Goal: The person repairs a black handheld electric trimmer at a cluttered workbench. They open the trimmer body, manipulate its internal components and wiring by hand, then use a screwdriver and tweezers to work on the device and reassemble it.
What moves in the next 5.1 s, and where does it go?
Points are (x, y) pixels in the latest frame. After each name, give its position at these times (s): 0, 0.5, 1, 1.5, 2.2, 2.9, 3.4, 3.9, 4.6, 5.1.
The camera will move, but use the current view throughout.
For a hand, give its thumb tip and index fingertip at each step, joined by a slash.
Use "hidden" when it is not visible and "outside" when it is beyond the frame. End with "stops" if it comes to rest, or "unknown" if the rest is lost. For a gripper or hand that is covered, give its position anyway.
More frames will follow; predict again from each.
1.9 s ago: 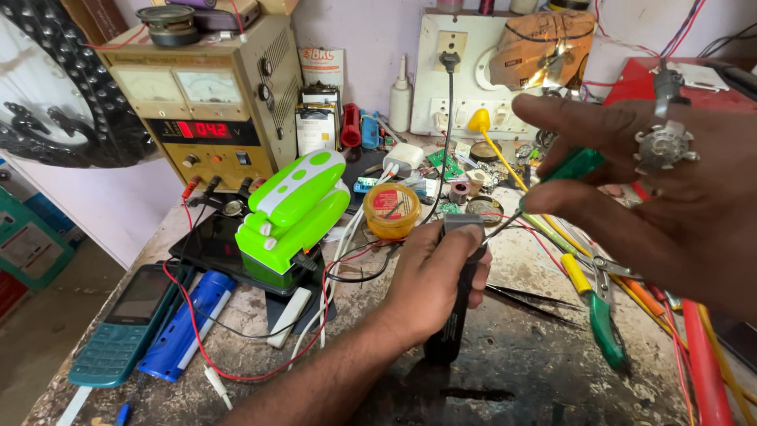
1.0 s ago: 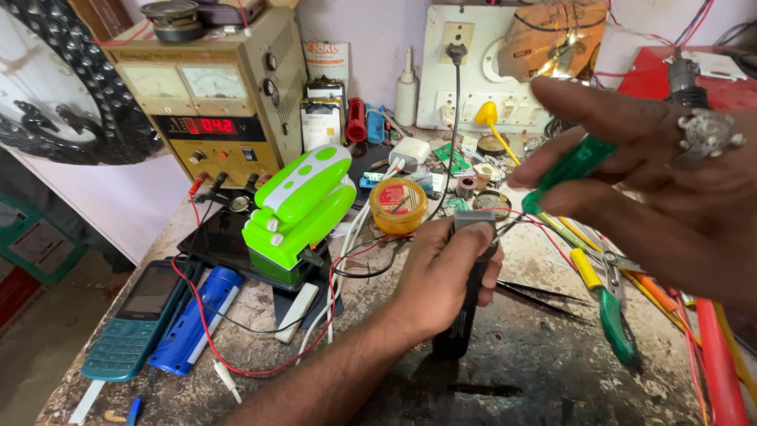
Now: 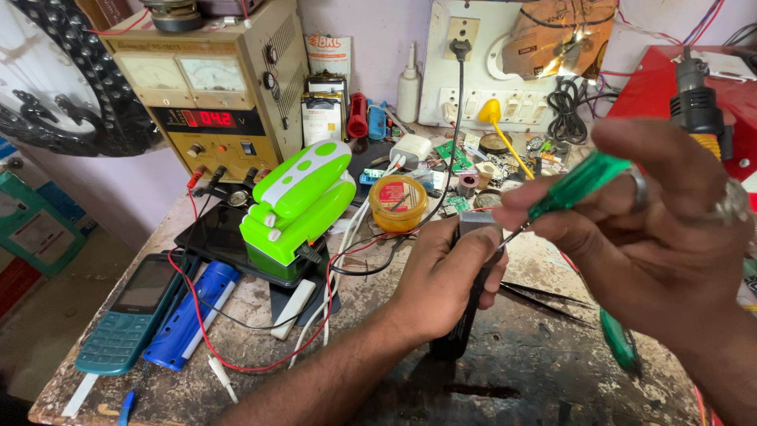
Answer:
black electric trimmer: (465, 291) (463, 291) (441, 269) (433, 258) (449, 257) (472, 275) (461, 285) (456, 286) (452, 314) (451, 315)
green-handled screwdriver: (556, 199) (554, 206) (517, 190) (498, 245) (551, 186) (537, 191) (525, 205) (546, 224) (518, 224) (522, 224)
black tweezers: (544, 302) (544, 302) (544, 302) (564, 294) (551, 280) stops
left hand: (490, 232)/(497, 266) (489, 233)/(492, 270) (444, 204)/(466, 235) (442, 195)/(453, 204) (443, 194)/(473, 195) (472, 221)/(485, 208) (488, 230)/(485, 217) (506, 273)/(493, 252) (480, 247)/(506, 244) (491, 256)/(511, 281)
right hand: (555, 227)/(606, 127) (554, 227)/(615, 137) (510, 202)/(497, 168) (488, 274)/(489, 248) (524, 206)/(510, 209) (512, 214)/(497, 210) (501, 227)/(495, 220) (516, 251)/(506, 239) (494, 245)/(482, 245) (496, 251)/(483, 244)

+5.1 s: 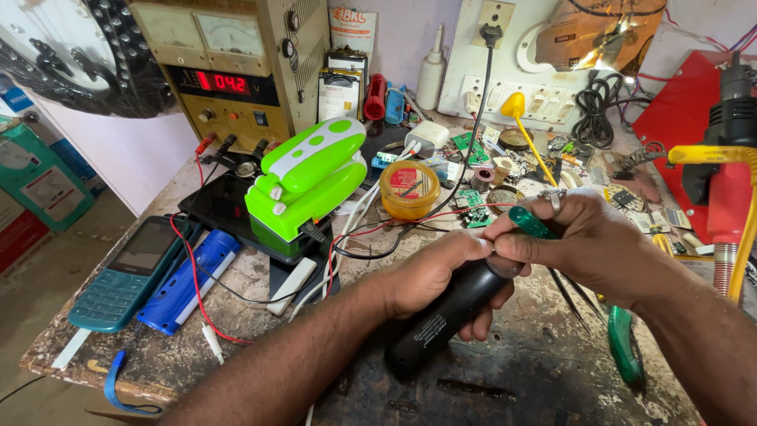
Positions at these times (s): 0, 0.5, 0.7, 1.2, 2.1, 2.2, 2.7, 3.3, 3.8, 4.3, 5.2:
black electric trimmer: (451, 310) (455, 305) (456, 305) (456, 305) (444, 312) (440, 310) (444, 298) (444, 299) (434, 299) (409, 306) (398, 304)
green-handled screwdriver: (535, 225) (528, 194) (602, 159) (576, 178) (576, 186) (578, 192) (578, 194) (585, 195) (569, 200) (527, 198) (526, 223)
left hand: (498, 255)/(517, 282) (491, 250)/(521, 270) (487, 244)/(522, 267) (490, 245)/(525, 263) (521, 270)/(507, 271) (522, 270)/(504, 267) (526, 257)/(492, 259) (522, 254)/(492, 263) (519, 298)/(481, 270) (481, 289)/(467, 282) (471, 298)/(455, 290)
right hand: (504, 250)/(491, 242) (528, 213)/(512, 192) (626, 157)/(606, 129) (574, 185)/(621, 101) (599, 181)/(621, 110) (610, 181)/(628, 109) (606, 207)/(631, 121) (606, 183)/(641, 92) (591, 191)/(602, 112) (537, 199)/(534, 141) (533, 231)/(522, 215)

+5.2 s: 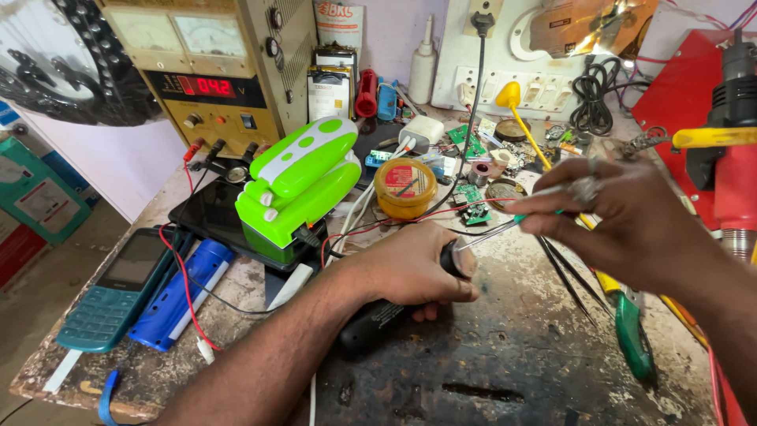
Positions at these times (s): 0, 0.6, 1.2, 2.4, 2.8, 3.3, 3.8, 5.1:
black electric trimmer: (400, 304) (398, 305) (403, 309) (386, 298) (389, 302) (395, 303) (457, 245) (480, 286)
green-handled screwdriver: (526, 217) (557, 267) (548, 269) (561, 282) (564, 304) (550, 306) (566, 208) (550, 204)
left hand: (474, 296)/(457, 287) (469, 312)/(453, 296) (462, 307)/(453, 287) (465, 308)/(447, 296) (463, 310)/(445, 295) (461, 310)/(450, 291) (500, 251)/(509, 188) (535, 277)/(505, 193)
right hand: (535, 224)/(522, 208) (589, 268)/(519, 257) (545, 284)/(533, 258) (550, 305)/(525, 277) (555, 315)/(517, 284) (541, 319)/(528, 293) (579, 225)/(566, 203) (557, 238)/(532, 219)

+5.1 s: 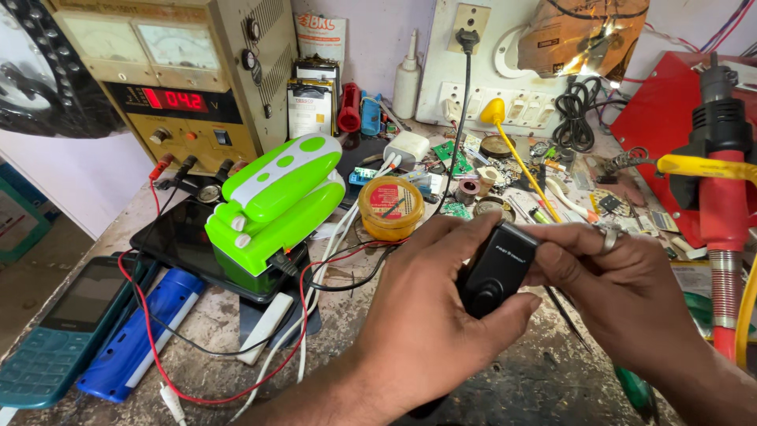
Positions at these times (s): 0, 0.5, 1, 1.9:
black electric trimmer: (471, 310) (485, 323) (517, 334) (452, 326)
left hand: (530, 304)/(495, 215) (541, 316)/(505, 236) (557, 318)/(531, 244) (470, 265)/(473, 239)
right hand: (546, 257)/(520, 237) (540, 266)/(523, 245) (554, 269)/(534, 251) (544, 305)/(559, 288)

